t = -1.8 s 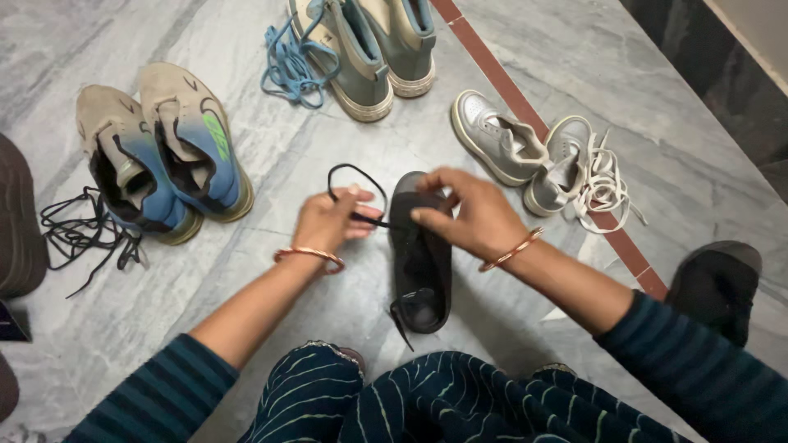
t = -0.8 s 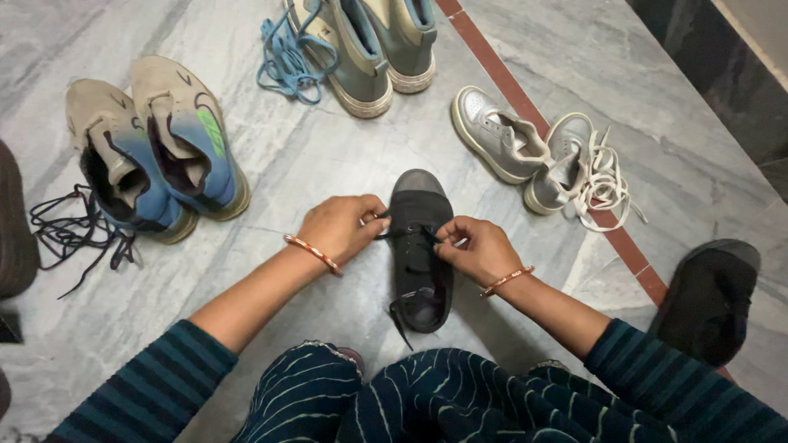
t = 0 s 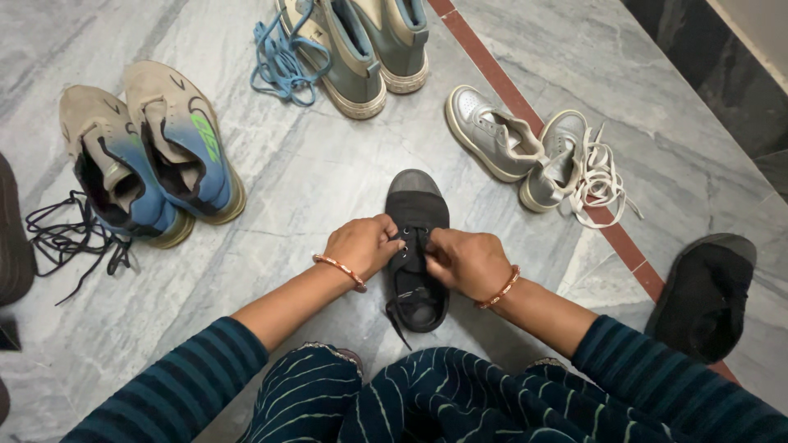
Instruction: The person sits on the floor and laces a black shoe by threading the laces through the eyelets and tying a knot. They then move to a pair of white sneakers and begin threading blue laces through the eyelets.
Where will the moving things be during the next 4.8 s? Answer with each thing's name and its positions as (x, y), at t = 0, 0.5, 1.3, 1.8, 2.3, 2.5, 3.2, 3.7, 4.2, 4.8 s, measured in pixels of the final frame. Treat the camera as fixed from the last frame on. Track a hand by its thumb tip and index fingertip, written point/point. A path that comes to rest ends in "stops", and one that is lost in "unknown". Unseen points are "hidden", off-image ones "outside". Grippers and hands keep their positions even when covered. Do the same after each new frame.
black shoelace: (415, 236) (408, 234) (394, 218) (362, 222) (350, 226) (361, 220) (411, 241) (412, 235) stops
left hand: (402, 247)/(390, 237) (403, 247)/(392, 246) (376, 206)/(378, 215) (328, 254)/(340, 257) (336, 288)/(329, 287) (361, 259)/(354, 254) (404, 240)/(400, 232) (397, 233)/(400, 225) (393, 237)/(399, 221) (404, 240)/(405, 228)
right hand: (427, 264)/(432, 250) (430, 241)/(431, 220) (434, 253)/(434, 227) (433, 253)/(434, 231) (433, 253)/(434, 231) (430, 254)/(434, 234) (419, 260)/(426, 252) (414, 274)/(417, 255) (416, 262)/(413, 250) (418, 251)/(414, 242)

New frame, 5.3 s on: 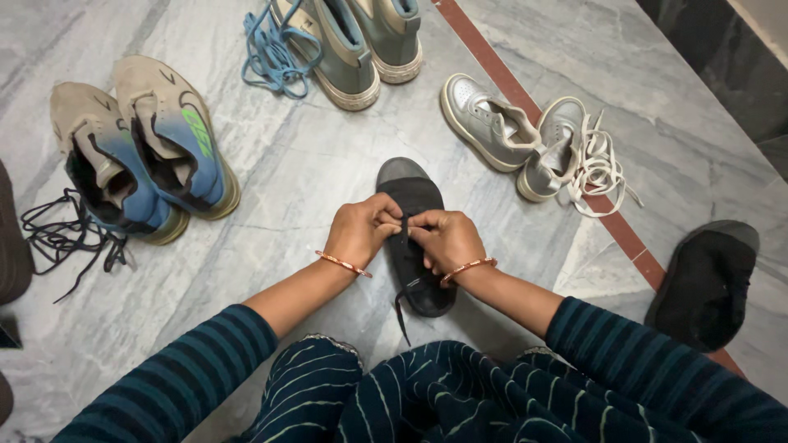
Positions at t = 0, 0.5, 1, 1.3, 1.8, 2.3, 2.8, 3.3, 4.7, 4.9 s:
black canvas shoe: (415, 236) (417, 235) (417, 234) (419, 234) (415, 236) (424, 243) stops
black shoelace: (405, 226) (407, 227) (408, 226) (412, 222) (420, 232) (508, 245) (530, 257) (519, 250) (421, 246) (421, 245)
left hand: (397, 226)/(395, 215) (399, 227)/(397, 211) (398, 225)/(404, 215) (406, 225)/(405, 206) (421, 261)/(405, 193) (417, 264)/(408, 202) (415, 266)/(407, 208) (410, 267)/(406, 213) (400, 257)/(414, 237) (400, 256)/(417, 238)
right hand: (412, 232)/(409, 231) (413, 229)/(412, 230) (412, 224)/(409, 229) (415, 226)/(416, 230) (438, 236)/(436, 236) (611, 254)/(610, 264) (640, 282)/(646, 293) (631, 276)/(641, 279) (449, 260)/(429, 232) (449, 261)/(428, 234)

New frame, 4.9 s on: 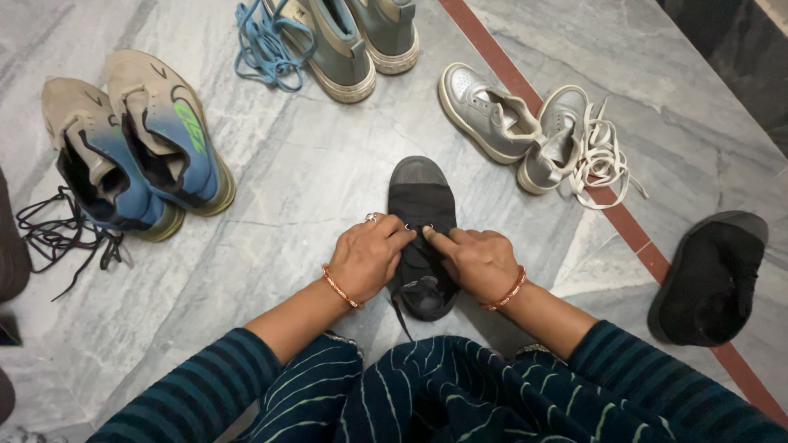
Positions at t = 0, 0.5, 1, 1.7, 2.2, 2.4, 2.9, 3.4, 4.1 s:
black shoelace: (419, 241) (433, 250) (425, 237) (405, 227) (410, 229) (410, 229) (412, 227) (428, 242) (448, 218)
left hand: (397, 252)/(414, 233) (406, 259)/(414, 231) (404, 250)/(406, 230) (391, 246)/(392, 216) (397, 228)/(402, 215) (398, 227)/(403, 214) (399, 233)/(404, 218) (398, 244)/(413, 227) (444, 233)/(451, 193)
right hand: (447, 257)/(426, 230) (429, 297)/(421, 284) (426, 273)/(426, 266) (415, 246)/(421, 225) (429, 242)/(421, 223) (416, 236)/(421, 228) (425, 226)/(436, 230) (441, 231)/(442, 240) (469, 199)/(481, 222)

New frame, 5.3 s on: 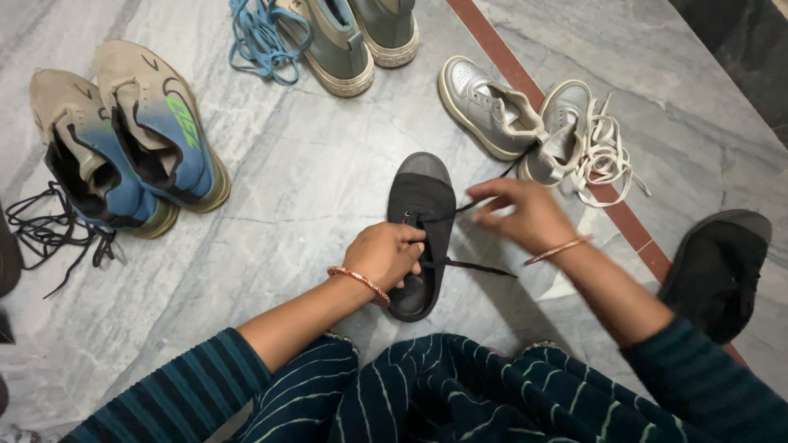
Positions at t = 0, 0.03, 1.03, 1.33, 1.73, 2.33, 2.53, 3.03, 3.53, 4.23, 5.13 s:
black shoelace: (457, 213) (453, 214) (511, 151) (484, 206) (438, 227) (428, 231) (428, 234) (423, 231) (430, 230) (341, 204) (332, 244)
left hand: (419, 248)/(424, 236) (419, 248)/(425, 236) (442, 193)/(439, 183) (417, 233)/(421, 244) (418, 251)/(425, 232) (420, 237)/(419, 232) (423, 240)/(421, 235) (420, 236)/(420, 227) (415, 229)/(414, 232) (234, 189)/(221, 183) (412, 273)/(411, 213)
right hand: (479, 216)/(474, 190) (467, 227)/(463, 196) (666, 90)/(645, 35) (554, 139)/(557, 152) (457, 229)/(453, 217) (444, 225)/(442, 221) (441, 228)/(435, 225) (429, 240)/(431, 220) (439, 234)/(439, 213) (439, 237)/(449, 230) (433, 258)/(421, 239)

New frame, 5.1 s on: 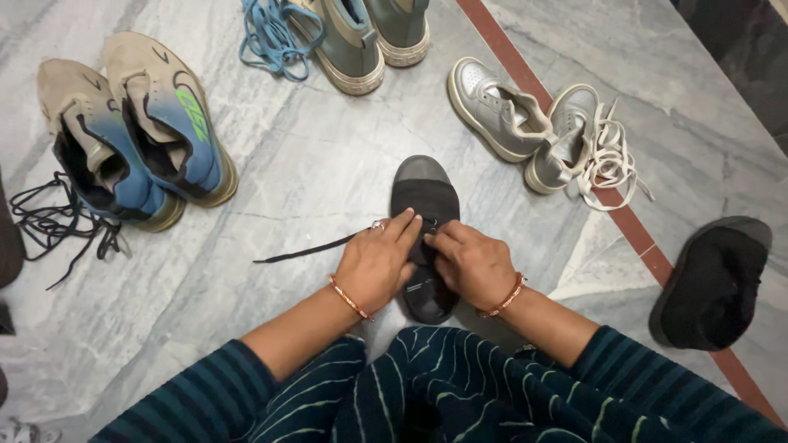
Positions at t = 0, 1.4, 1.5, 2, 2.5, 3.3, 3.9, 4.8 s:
black shoelace: (345, 241) (345, 241) (345, 241) (345, 241) (345, 241) (343, 250) (330, 252) (391, 242)
left hand: (416, 274)/(417, 212) (403, 266)/(421, 223) (401, 267)/(417, 230) (388, 256)/(414, 222) (412, 258)/(413, 234) (411, 249)/(416, 236) (413, 245)/(401, 240) (386, 251)/(379, 247)
right hand: (438, 259)/(427, 239) (441, 259)/(439, 237) (441, 258)/(439, 237) (441, 257)/(433, 235) (444, 256)/(434, 233) (444, 257)/(442, 233) (445, 253)/(443, 230) (438, 267)/(457, 243)

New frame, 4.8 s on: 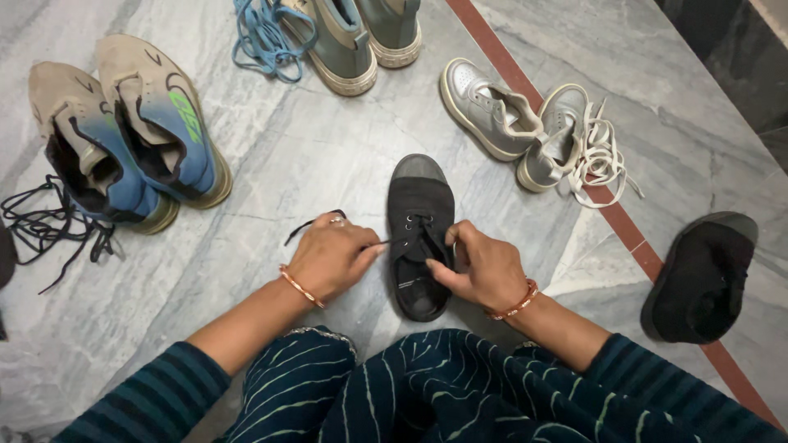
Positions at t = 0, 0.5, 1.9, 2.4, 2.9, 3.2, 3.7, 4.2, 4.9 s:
black shoelace: (387, 242) (336, 221) (351, 214) (340, 215) (366, 210) (367, 189) (401, 243) stops
left hand: (381, 251)/(375, 247) (255, 199)/(259, 202) (298, 194)/(306, 199) (270, 193)/(285, 199) (252, 187)/(295, 170) (318, 186)/(323, 180) (391, 260)/(390, 251) (395, 259)/(386, 256) (406, 262)/(393, 261)
right hand: (433, 266)/(452, 243) (425, 270)/(422, 257) (434, 262)/(433, 252) (440, 260)/(436, 256) (439, 261)/(433, 253) (436, 263)/(432, 254) (422, 264)/(416, 251) (425, 257)/(417, 249) (421, 258)/(412, 245)

